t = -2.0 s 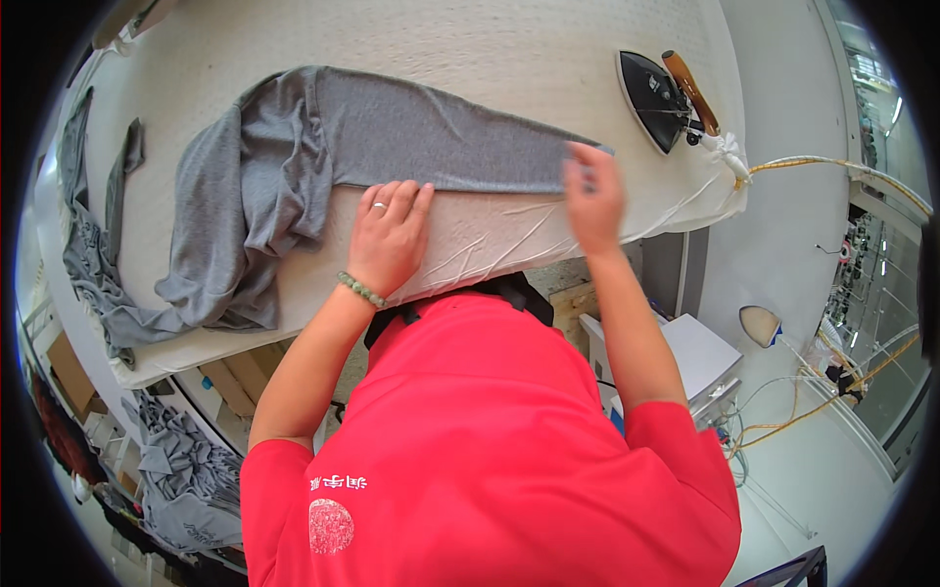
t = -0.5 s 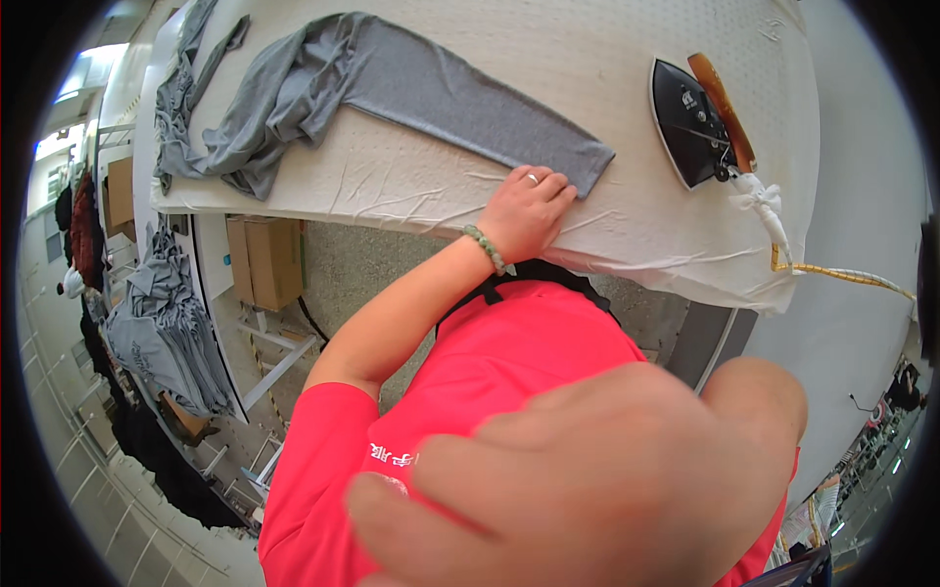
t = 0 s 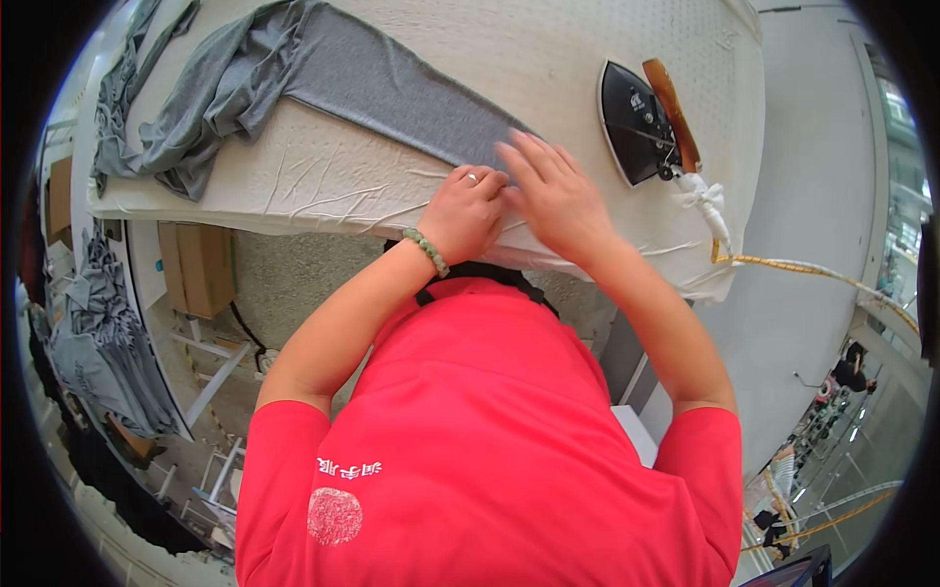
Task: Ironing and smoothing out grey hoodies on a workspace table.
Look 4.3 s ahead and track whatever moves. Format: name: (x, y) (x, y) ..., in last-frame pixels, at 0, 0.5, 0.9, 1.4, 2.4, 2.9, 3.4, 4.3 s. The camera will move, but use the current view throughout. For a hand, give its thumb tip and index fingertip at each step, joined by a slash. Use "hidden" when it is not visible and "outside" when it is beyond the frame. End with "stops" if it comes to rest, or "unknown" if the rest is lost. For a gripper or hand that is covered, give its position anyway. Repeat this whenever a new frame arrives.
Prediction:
grey hoodie: (264, 73) (266, 72) (266, 68) (264, 67) (257, 71) (250, 42) (258, 85) (201, 51)
black iron with wooden handle: (646, 122) (629, 138) (564, 182) (537, 205) (349, 111) (289, 88) (328, 42) (643, 127)
left hand: (502, 210)/(513, 194) (502, 209)/(518, 192) (501, 211)/(515, 193) (467, 186)/(476, 173) (283, 111)/(287, 103) (242, 90)/(248, 71) (204, 99)/(188, 87) unknown
right hand: (509, 188)/(502, 146) (640, 129)/(656, 121) (582, 166)/(601, 161) (544, 202)/(568, 191) (359, 134)/(387, 114) (295, 115)/(321, 100) (341, 48)/(376, 47) (486, 110)/(496, 98)

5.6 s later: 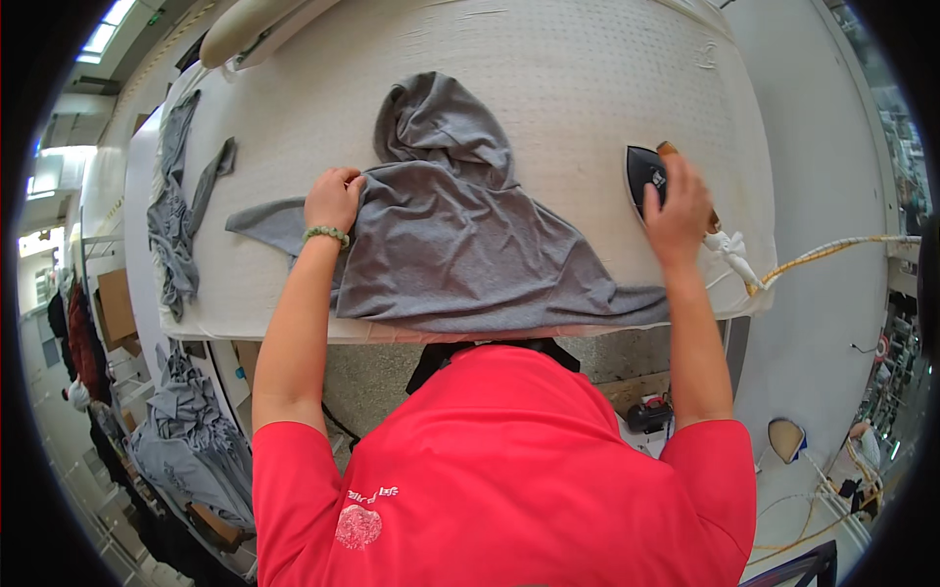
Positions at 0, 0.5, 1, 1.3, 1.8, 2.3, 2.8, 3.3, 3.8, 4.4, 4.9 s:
grey hoodie: (455, 242) (449, 232) (431, 278) (430, 279) (414, 281) (416, 289) (407, 292) (368, 291) (388, 91) (483, 191) (734, 207)
left hand: (360, 177)/(352, 176) (354, 178)/(353, 175) (327, 326)/(325, 322) (356, 345)/(344, 345) (298, 321)/(283, 323) (289, 319)/(282, 315) (288, 397)/(277, 391) (278, 373)/(269, 369) (138, 117)/(135, 111) outside unknown
right hand: (653, 185)/(673, 160) (577, 237)/(586, 231) (591, 251)/(597, 248) (590, 261)/(600, 258) (565, 337)/(585, 319) (563, 349)/(565, 347) (543, 258)/(543, 250) (482, 238)/(482, 237) (687, 180)/(695, 173) (682, 413)/(672, 389) (782, 533)/(808, 498)

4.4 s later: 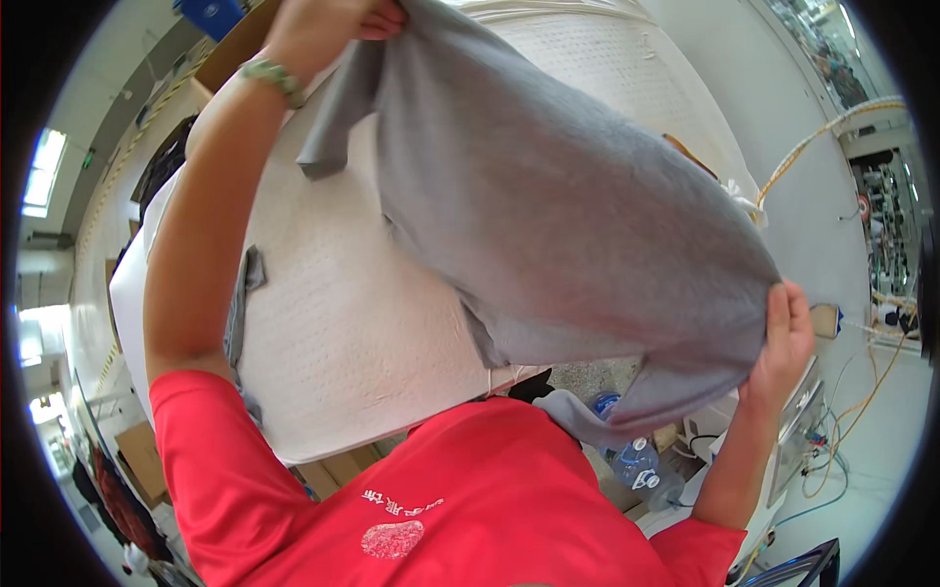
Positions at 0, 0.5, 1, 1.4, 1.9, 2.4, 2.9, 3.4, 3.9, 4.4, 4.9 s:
grey hoodie: (566, 220) (735, 167) (499, 223) (501, 213) (508, 226) (512, 234) (513, 235) (530, 200) (541, 190) (544, 189) (547, 198)
left hand: outside outside (329, 175)/(337, 166) (472, 295)/(453, 267) (305, 375)/(298, 379) (411, 414)/(402, 418) (544, 184)/(534, 164) (515, 94)/(517, 82) (562, 124)/(558, 112) (557, 104)/(551, 99) (537, 95)/(538, 89)
right hand: (787, 294)/(772, 287) (868, 302)/(867, 287) (445, 382)/(443, 373) (514, 328)/(510, 315) (654, 175)/(668, 139) (635, 230)/(634, 212) (620, 266)/(628, 254) (578, 149)/(585, 144) (572, 113)/(569, 118) (579, 133)/(579, 135) (619, 273)/(628, 259)

